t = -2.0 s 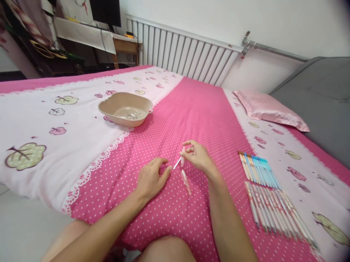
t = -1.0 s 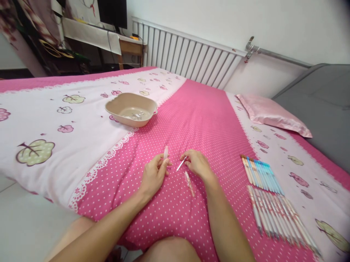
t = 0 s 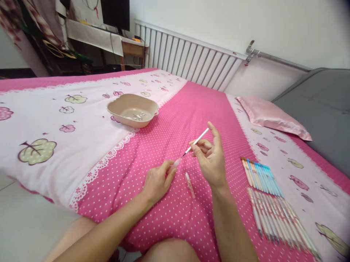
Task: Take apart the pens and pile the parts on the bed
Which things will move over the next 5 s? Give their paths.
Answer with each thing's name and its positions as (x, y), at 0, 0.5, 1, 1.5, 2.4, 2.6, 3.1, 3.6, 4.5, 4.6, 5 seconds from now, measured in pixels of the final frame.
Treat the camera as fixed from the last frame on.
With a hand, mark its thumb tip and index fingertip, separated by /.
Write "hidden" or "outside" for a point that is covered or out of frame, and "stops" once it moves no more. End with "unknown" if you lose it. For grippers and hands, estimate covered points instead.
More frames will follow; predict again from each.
white pen refill: (197, 140) (192, 143) (186, 146) (177, 150) (178, 150) (177, 150) (179, 151) (182, 155) (179, 157) (179, 157) hidden
patterned pink pen barrel: (190, 185) (190, 185) (190, 185) (190, 185) (192, 151) (191, 153) (194, 142) (200, 137) (187, 143) stops
right hand: (195, 144)/(210, 124) (191, 147)/(201, 126) (186, 150)/(192, 130) (185, 170)/(187, 162) (190, 154)/(188, 146) (187, 159)/(186, 154) (188, 149)/(197, 131) (194, 145)/(208, 125) (183, 152)/(191, 129) stops

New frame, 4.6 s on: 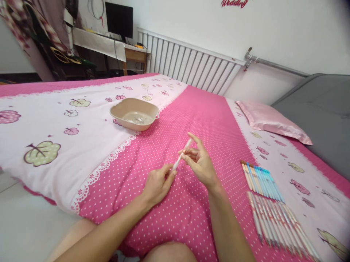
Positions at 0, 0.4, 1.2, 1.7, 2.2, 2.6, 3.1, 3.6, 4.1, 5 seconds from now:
right hand: (183, 155)/(190, 133) (184, 156)/(189, 134) (182, 157)/(189, 134) (180, 157)/(184, 140) (183, 157)/(186, 137) (180, 159)/(182, 143) (181, 161)/(182, 138) (181, 160)/(180, 141) (177, 160)/(181, 142) (178, 159)/(180, 143)

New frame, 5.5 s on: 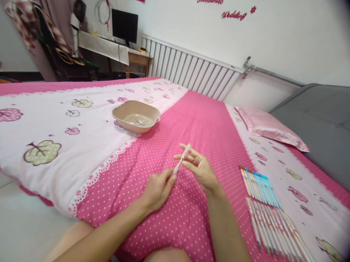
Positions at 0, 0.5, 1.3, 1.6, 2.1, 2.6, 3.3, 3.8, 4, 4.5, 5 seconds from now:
pale pink pen grip section: (176, 170) (176, 170) (175, 170) (174, 171) (172, 169) (174, 163) (191, 161) (219, 184) (240, 207) (253, 219) hidden
patterned pink pen barrel: (185, 152) (187, 154) (183, 152) (179, 153) (177, 150) (183, 143) (192, 148) (222, 171) (242, 192) (251, 203) (251, 203)
left hand: (175, 176)/(177, 177) (176, 177)/(177, 176) (175, 176)/(173, 181) (175, 178)/(171, 181) (174, 175)/(171, 177) (176, 174)/(169, 166) (168, 176)/(162, 161) stops
right hand: (182, 162)/(181, 145) (178, 163)/(180, 147) (178, 164)/(179, 150) (176, 165)/(177, 152) (174, 166)/(174, 153) (175, 160)/(172, 157) (190, 156)/(189, 156) (218, 185)/(220, 180) (240, 206)/(246, 204) (258, 225)/(259, 226) (254, 224)/(255, 221)

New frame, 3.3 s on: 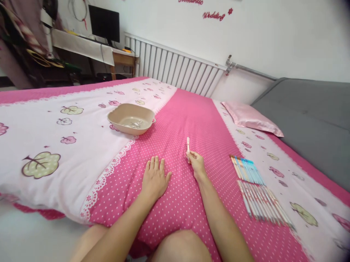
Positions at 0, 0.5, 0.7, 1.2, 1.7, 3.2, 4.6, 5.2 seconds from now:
pale pink pen grip section: (189, 156) (215, 173) (234, 189) (245, 197) hidden hidden hidden hidden
patterned pink pen barrel: (188, 144) (216, 161) (234, 177) (242, 185) (242, 185) (242, 185) hidden hidden
right hand: (187, 152)/(187, 152) (214, 173)/(215, 169) (233, 188)/(238, 186) (248, 201)/(250, 202) (246, 201)/(247, 199) (245, 208)/(268, 204) (257, 226)/(284, 227) (259, 225)/(289, 230)

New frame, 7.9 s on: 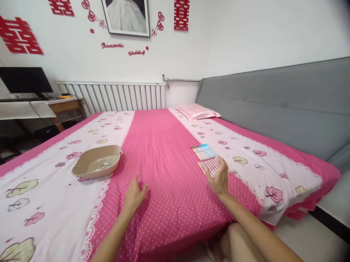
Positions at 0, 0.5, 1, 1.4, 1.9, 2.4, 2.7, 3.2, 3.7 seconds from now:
left hand: (145, 183)/(137, 174) (153, 136)/(139, 117) (159, 143)/(150, 129) (161, 146)/(155, 134) (160, 147)/(153, 136) stops
right hand: (207, 169)/(219, 156) (184, 128)/(197, 112) (173, 140)/(183, 125) (167, 144)/(173, 130) (164, 146)/(169, 132) stops

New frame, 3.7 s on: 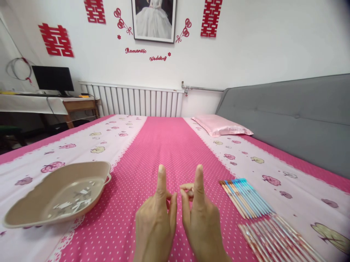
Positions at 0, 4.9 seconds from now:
bunch of pink pens: (277, 240) (291, 238)
left hand: (172, 195)/(159, 170) (159, 185)/(150, 173)
right hand: (188, 193)/(201, 170) (286, 250)/(288, 243)

